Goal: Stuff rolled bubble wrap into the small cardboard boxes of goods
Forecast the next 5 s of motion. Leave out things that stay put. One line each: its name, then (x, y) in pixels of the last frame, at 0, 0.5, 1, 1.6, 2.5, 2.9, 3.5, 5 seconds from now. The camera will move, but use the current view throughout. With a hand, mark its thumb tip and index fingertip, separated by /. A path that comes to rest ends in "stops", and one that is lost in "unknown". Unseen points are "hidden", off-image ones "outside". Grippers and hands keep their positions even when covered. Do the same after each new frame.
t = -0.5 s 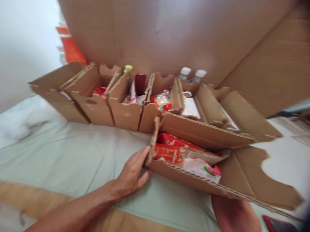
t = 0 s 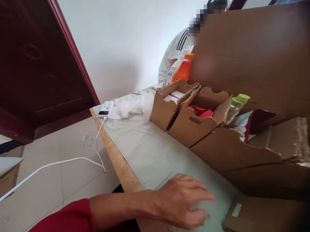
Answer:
bubble wrap strip: (133, 108) (133, 108) (133, 108) (128, 111) (142, 162) (139, 167) (182, 223) (182, 225)
left hand: (209, 216)/(215, 199) (131, 151)/(136, 147) (128, 150)/(132, 145) (129, 151)/(134, 150) (144, 163)/(155, 156) (130, 159)/(143, 155) (158, 182)/(154, 164) (153, 201)/(166, 199)

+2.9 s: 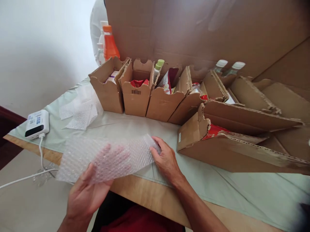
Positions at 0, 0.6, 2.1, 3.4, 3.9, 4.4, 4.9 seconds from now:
bubble wrap strip: (109, 158) (157, 170) (158, 170) hidden (151, 152) (148, 154) (146, 151)
left hand: (92, 159)/(106, 146) (131, 157)/(124, 146) (134, 174)/(142, 164) (128, 173)/(144, 157) (141, 165)/(141, 147) (142, 181)/(146, 163) (140, 172)/(141, 161)
right hand: (152, 148)/(150, 138) (199, 183)/(205, 170) (190, 193)/(182, 178) unknown

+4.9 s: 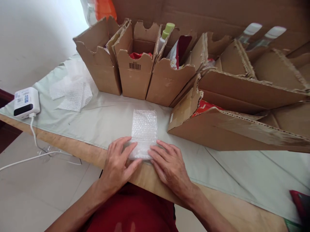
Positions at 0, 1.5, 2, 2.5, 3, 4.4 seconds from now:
cardboard box of red snack packets: (237, 117) (237, 117) (237, 117) (237, 117) (239, 132) (195, 151)
bubble wrap strip: (144, 135) (147, 150) (189, 184) outside (285, 114) (172, 149)
left hand: (136, 155)/(137, 145) (148, 158)/(145, 149) (170, 178)/(183, 163) (213, 128)/(240, 122) (206, 134)/(225, 135) (166, 154)/(161, 157)
right hand: (155, 159)/(149, 155) (157, 162)/(153, 154) (207, 193)/(197, 173) outside outside (245, 179)/(237, 183)

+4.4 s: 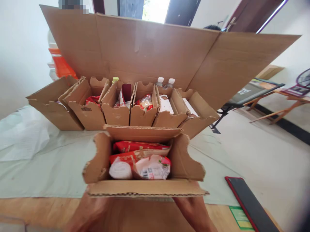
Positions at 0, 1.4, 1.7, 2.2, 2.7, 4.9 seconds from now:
cardboard box of red snack packets: (144, 164) (230, 172) (232, 165) (223, 128) (221, 122) (221, 122)
cardboard box holding a white carton: (196, 114) (196, 114) (196, 114) (196, 114) (196, 114) (151, 139)
bubble wrap strip: (121, 169) (233, 186) (232, 175) (224, 130) (223, 128) hidden
left hand: (115, 176)/(115, 181) (195, 228)/(209, 211) (184, 202)/(193, 174) (169, 197)/(180, 193) (169, 199)/(181, 195) (122, 154)/(120, 146)
right hand: (167, 176)/(168, 182) (264, 207)/(255, 184) (218, 185)/(223, 179) (223, 143)/(223, 135) (238, 140)/(235, 136) unknown

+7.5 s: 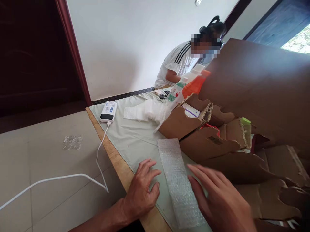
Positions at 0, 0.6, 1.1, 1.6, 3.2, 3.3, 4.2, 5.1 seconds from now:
bubble wrap strip: (178, 182) (178, 182) (178, 182) hidden outside outside (161, 230) (171, 191)
wide bubble wrap sheet: (161, 114) (154, 109) (153, 138) (166, 179) (148, 132) stops
left hand: (153, 184)/(162, 174) (152, 185)/(160, 173) (145, 167)/(147, 152) (155, 183)/(157, 162) outside outside outside/(164, 222) (156, 231)/(169, 229)
right hand: (183, 167)/(178, 160) (163, 117)/(161, 113) (167, 169)/(161, 166) unknown

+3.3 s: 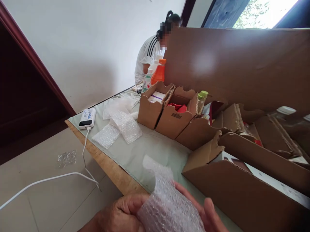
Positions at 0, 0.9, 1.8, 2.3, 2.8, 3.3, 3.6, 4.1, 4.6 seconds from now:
bubble wrap strip: (167, 200) (149, 201) (156, 169) (158, 172) (157, 167) (156, 165) (160, 171) (154, 187) outside
left hand: outside/(166, 220) (132, 202)/(143, 190) (139, 200)/(149, 194) (145, 190)/(150, 185) (146, 189)/(153, 183) (151, 179)/(155, 168) (151, 171)/(153, 162) (159, 192)/(158, 180) outside/(214, 209)
right hand: (200, 202)/(172, 181) outside (159, 216)/(158, 199) (173, 208)/(167, 200) (165, 194)/(160, 187) (166, 183)/(160, 178) (167, 188)/(163, 178) (168, 201)/(166, 187) outside

